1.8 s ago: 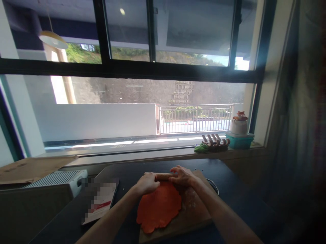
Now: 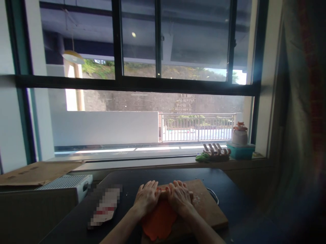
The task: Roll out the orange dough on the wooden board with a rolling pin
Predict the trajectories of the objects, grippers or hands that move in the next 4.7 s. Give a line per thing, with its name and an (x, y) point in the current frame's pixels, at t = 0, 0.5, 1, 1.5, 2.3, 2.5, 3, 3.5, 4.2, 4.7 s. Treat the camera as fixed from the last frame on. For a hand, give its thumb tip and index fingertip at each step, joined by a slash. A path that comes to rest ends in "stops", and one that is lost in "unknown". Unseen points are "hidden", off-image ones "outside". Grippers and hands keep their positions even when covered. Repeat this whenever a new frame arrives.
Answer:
left hand: (159, 190)/(157, 183) (161, 183)/(159, 183) (160, 185)/(157, 180) (160, 187)/(156, 181) (160, 185)/(156, 179) (161, 184)/(156, 178) (161, 183)/(156, 176) unknown
right hand: (168, 188)/(169, 190) (167, 181)/(169, 185) (167, 183)/(169, 187) (167, 185)/(169, 189) (168, 184)/(170, 187) (168, 182)/(170, 186) (167, 181)/(170, 184) stops

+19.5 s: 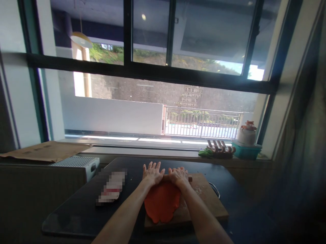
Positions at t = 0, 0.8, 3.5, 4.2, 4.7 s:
wooden rolling pin: (168, 178) (168, 176) (174, 174) (178, 176) (180, 170)
flat orange dough: (162, 200) (163, 199) (158, 190) (165, 183) (166, 196)
left hand: (164, 169)/(159, 163) (164, 166)/(160, 160) (153, 179)/(154, 178) (162, 169)/(161, 165) (154, 176)/(155, 168)
right hand: (170, 169)/(172, 174) (170, 165)/(173, 170) (179, 165)/(179, 172) (183, 165)/(183, 169) (182, 165)/(181, 170)

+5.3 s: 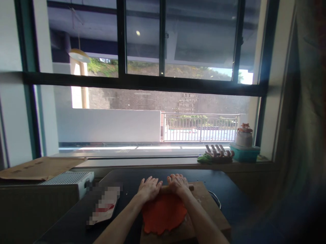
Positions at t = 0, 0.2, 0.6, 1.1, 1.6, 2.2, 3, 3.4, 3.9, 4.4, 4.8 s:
right hand: (169, 178)/(171, 180) (168, 182)/(170, 186) (169, 179)/(171, 185) (169, 184)/(171, 189) (168, 178)/(170, 183) (168, 181)/(170, 186) (169, 182)/(170, 187) (169, 177)/(170, 182) (168, 181)/(170, 186) (168, 176)/(171, 180) (168, 180)/(171, 186)

